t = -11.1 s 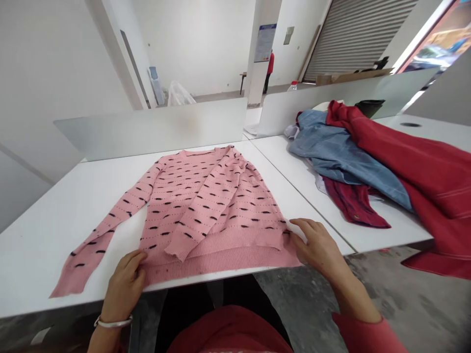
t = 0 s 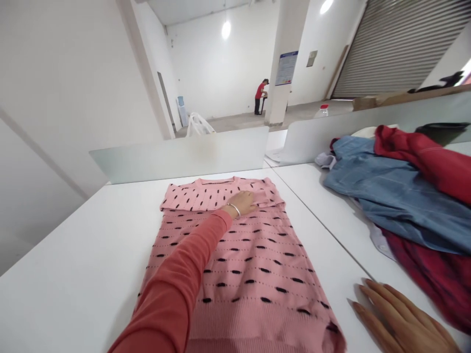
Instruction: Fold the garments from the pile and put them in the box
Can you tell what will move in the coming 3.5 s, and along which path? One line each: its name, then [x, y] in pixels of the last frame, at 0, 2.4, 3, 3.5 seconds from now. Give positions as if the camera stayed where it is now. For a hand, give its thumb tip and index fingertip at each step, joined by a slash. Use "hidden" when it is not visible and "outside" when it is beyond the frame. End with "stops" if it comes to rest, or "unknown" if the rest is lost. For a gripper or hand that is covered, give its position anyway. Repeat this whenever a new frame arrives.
pink sweater with black dashes: [232, 250] [224, 258] [224, 263] [226, 262]
left hand: [257, 206]/[252, 201] [127, 301]/[131, 269] outside/[147, 324] outside/[150, 328]

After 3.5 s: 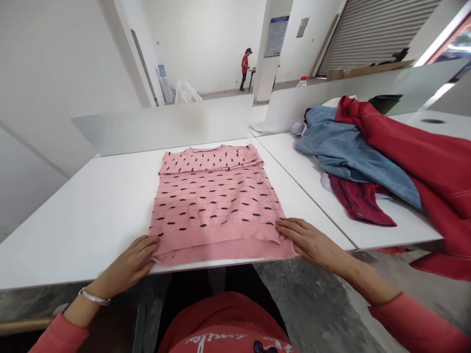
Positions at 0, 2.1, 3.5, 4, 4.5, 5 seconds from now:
pink sweater with black dashes: [216, 201] [221, 173] [219, 184] [219, 183] [208, 194] [209, 200]
left hand: [153, 260]/[162, 246] [163, 138]/[165, 143] [206, 183]/[205, 174] [209, 199]/[210, 187] [178, 188]/[185, 182] [214, 274]/[222, 245]

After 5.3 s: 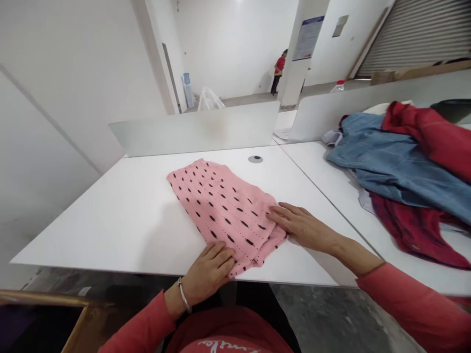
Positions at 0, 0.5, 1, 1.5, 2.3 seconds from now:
pink sweater with black dashes: [227, 211] [224, 231] [211, 240] [212, 203] [215, 217]
left hand: [232, 274]/[238, 262] [197, 267]/[212, 260] [163, 286]/[188, 278] [159, 175]/[168, 181] [169, 198]/[166, 191]
right hand: [289, 228]/[267, 217] [290, 273]/[276, 230] [275, 267]/[250, 249] [231, 190]/[228, 189] [221, 192]/[229, 192]

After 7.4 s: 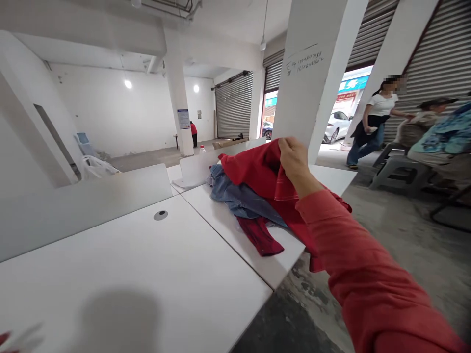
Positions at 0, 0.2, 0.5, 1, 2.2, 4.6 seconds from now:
red jacket with white stitching: [276, 181] [265, 189] [267, 230] [265, 231] [281, 224] [109, 284]
right hand: [280, 144]/[276, 153] [281, 136]/[278, 147] [267, 208]/[267, 215] [210, 234]/[208, 228] [270, 166]/[258, 156] unknown

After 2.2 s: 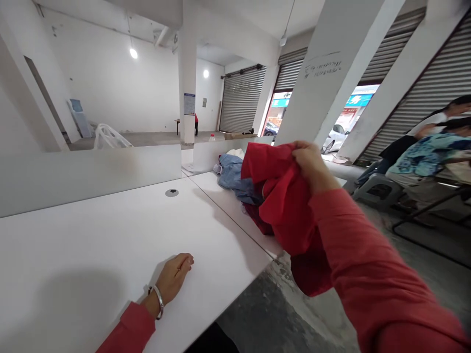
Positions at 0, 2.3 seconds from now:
red jacket with white stitching: [291, 206] [162, 229]
left hand: [190, 257]/[194, 266] outside

